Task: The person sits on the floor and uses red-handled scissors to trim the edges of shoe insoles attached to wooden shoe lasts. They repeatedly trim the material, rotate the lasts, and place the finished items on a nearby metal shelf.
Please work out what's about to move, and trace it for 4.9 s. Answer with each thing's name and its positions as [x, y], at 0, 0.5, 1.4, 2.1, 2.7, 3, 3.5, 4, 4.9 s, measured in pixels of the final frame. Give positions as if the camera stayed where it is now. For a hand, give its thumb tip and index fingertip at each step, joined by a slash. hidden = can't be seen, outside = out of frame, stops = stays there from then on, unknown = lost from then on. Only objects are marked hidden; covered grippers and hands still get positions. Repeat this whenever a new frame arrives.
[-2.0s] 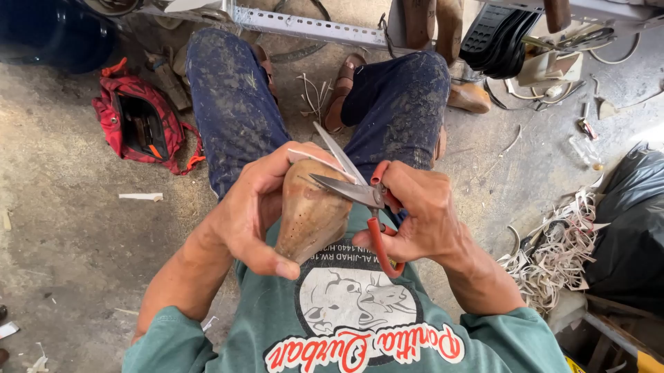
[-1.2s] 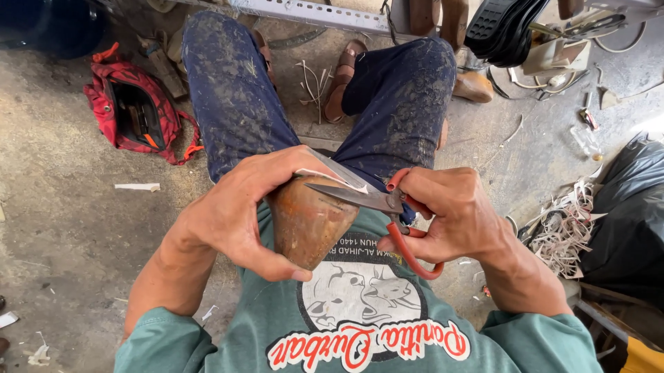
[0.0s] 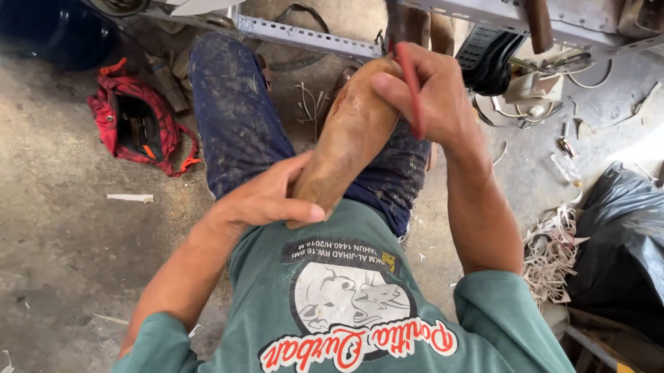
red-handled scissors: [403, 54] [356, 152] [362, 163] [363, 166] [360, 173] [358, 177] [358, 183] [356, 186] [352, 192]
light wooden shoe last with insole: [348, 140] [261, 74] [274, 97] [261, 87] [270, 94] [276, 99] [281, 101] [278, 105] [276, 110]
left hand: [321, 215]/[342, 167] [251, 92]/[279, 69] [251, 127]/[278, 95] [285, 130]/[282, 74] [294, 142]/[290, 80] [298, 153]/[294, 86] [303, 166]/[300, 104] [306, 177]/[304, 121] [257, 108]/[292, 90]
right hand: [371, 77]/[406, 92] [339, 176]/[360, 152] [340, 190]/[369, 181] [351, 192]/[350, 184] [346, 197]/[350, 198] [346, 205]/[353, 206] [349, 212]/[358, 214] [349, 208]/[363, 220] [339, 215]/[366, 225]

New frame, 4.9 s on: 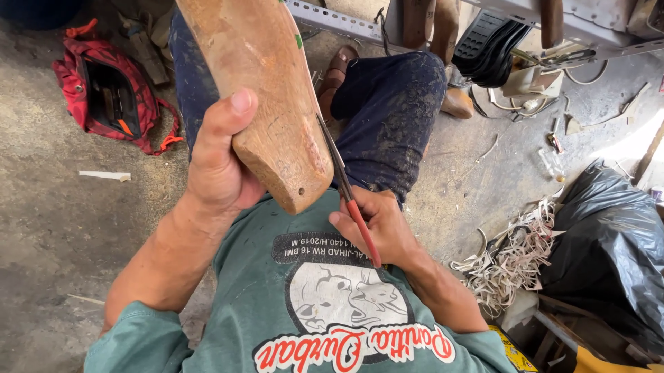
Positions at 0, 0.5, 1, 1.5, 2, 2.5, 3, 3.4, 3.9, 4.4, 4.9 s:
red-handled scissors: [345, 189] [350, 186] [351, 187] [354, 182] [355, 177] [357, 172] [356, 163] [356, 156] [360, 152] [364, 157] [378, 161]
light wooden shoe last with insole: [268, 98] [280, 103] [285, 107] [292, 112] [298, 116] [301, 118] [306, 123] [308, 128] [313, 129] [310, 131] [306, 139]
left hand: [245, 97]/[287, 76] [267, 109]/[298, 88] [269, 111]/[300, 90] [280, 119]/[311, 103] [283, 124]/[316, 107] [288, 132]/[319, 121] [300, 145]/[324, 131] [306, 143]/[328, 129] [310, 148]/[332, 128] [304, 158]/[327, 131] [298, 170]/[321, 135]
right hand: [331, 213]/[359, 225] [335, 207]/[348, 219] [335, 210]/[352, 221] [336, 204]/[356, 219] [337, 202]/[356, 212] [335, 195]/[358, 205] [331, 188]/[348, 194] [338, 180]/[348, 185] [342, 175]/[359, 187] [344, 179]/[357, 196] [359, 176]/[375, 194]

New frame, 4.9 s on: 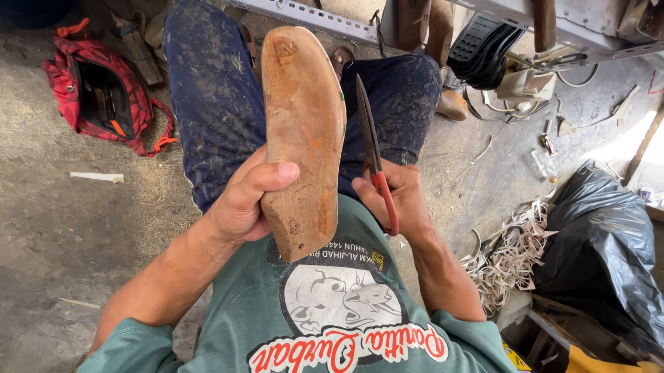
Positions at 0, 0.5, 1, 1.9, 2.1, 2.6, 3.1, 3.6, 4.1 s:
red-handled scissors: [375, 164] [378, 155] [365, 150] [355, 148] [352, 113] [332, 153] [332, 152] [335, 156] [347, 170]
light wooden shoe last with insole: [303, 142] [274, 80] [253, 82] [287, 82] [256, 95] [215, 88] [220, 98] [213, 97] [211, 101]
left hand: [295, 173]/[318, 138] [213, 67]/[267, 38] [169, 34]/[286, 52] [252, 58]/[286, 62] [273, 138]/[308, 91] [198, 84]/[221, 65] [214, 99]/[225, 72] [213, 106]/[220, 75] [215, 117]/[219, 84]
right hand: [356, 179]/[371, 196] [317, 189]/[335, 145] [343, 172]/[352, 179] [307, 188]/[333, 129] [334, 152]/[328, 121] [301, 190]/[343, 151] [299, 180]/[346, 157] [306, 185]/[350, 163] [325, 193]/[358, 175]

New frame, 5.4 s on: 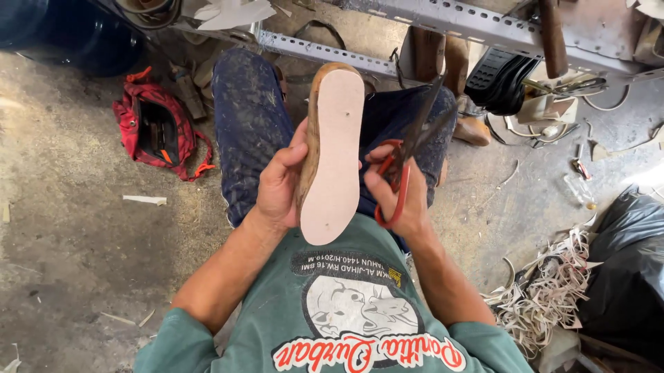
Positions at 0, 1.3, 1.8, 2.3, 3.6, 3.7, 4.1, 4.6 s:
red-handled scissors: [403, 155] [383, 184] [386, 199] [404, 185] [418, 143] [428, 154] [424, 138] [419, 134]
light wooden shoe last with insole: [332, 153] [319, 200] [319, 213] [319, 210] [303, 105] [260, 77] outside outside
left hand: [307, 149]/[321, 111] [336, 232]/[319, 157] [327, 236]/[321, 170] [327, 244]/[319, 164] [263, 81]/[313, 80] [232, 115]/[248, 74] outside outside
right hand: [368, 173]/[375, 152] [373, 228]/[394, 176] [375, 239]/[390, 186] [387, 220]/[413, 197] [412, 151]/[427, 143] [417, 159]/[433, 147] [413, 141]/[430, 132] [410, 141]/[422, 133]

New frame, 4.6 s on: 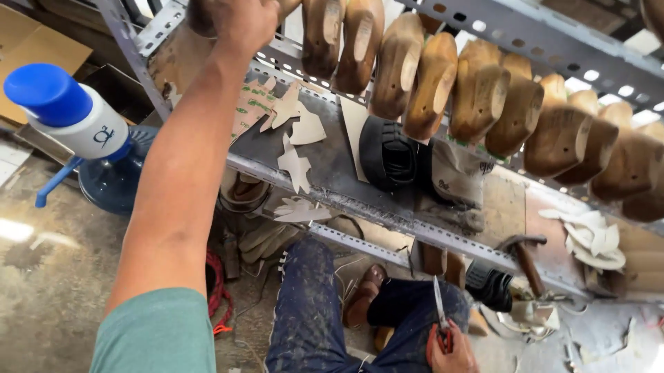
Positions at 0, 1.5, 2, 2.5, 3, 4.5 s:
red-handled scissors: [443, 323] [424, 298] [440, 353] outside outside outside
dark wooden shoe last with insole: [202, 17] [433, 313] outside outside outside outside
left hand: outside [414, 351]/[382, 302] [441, 350]/[433, 321] [388, 347]/[387, 335] [398, 355]/[395, 340] [420, 357]/[419, 332]
right hand: [436, 328]/[446, 323] [416, 319]/[409, 291] [437, 372]/[405, 355] outside outside outside

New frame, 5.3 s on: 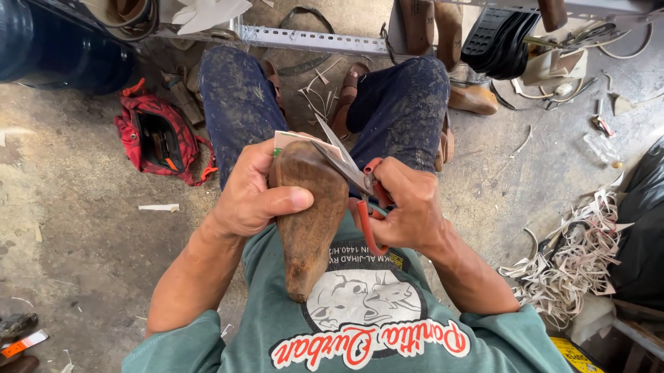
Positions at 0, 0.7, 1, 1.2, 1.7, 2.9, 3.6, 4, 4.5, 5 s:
red-handled scissors: [365, 189] [378, 186] [375, 189] [374, 188] [376, 198] [381, 139] [338, 162] [339, 166] [345, 175] [346, 178]
dark wooden shoe last with insole: [309, 212] [309, 216] [305, 220] [301, 223] [293, 228] [245, 121] [195, 125] [194, 130] [191, 123] [177, 116]
left hand: [315, 197]/[322, 158] [323, 204]/[342, 162] [322, 206]/[343, 167] [325, 210]/[347, 175] [321, 223]/[343, 187] [325, 167]/[312, 132] [279, 145]/[255, 112] [281, 149]/[252, 115] [280, 156]/[256, 115] [280, 163]/[258, 116]
right hand: [350, 200]/[373, 195] [359, 207]/[393, 197] [361, 210]/[395, 198] [359, 211]/[393, 194] [372, 219]/[380, 191] [338, 167]/[331, 153] [324, 196]/[318, 180] [325, 195]/[323, 183] [331, 204]/[335, 202] [329, 205]/[335, 204]

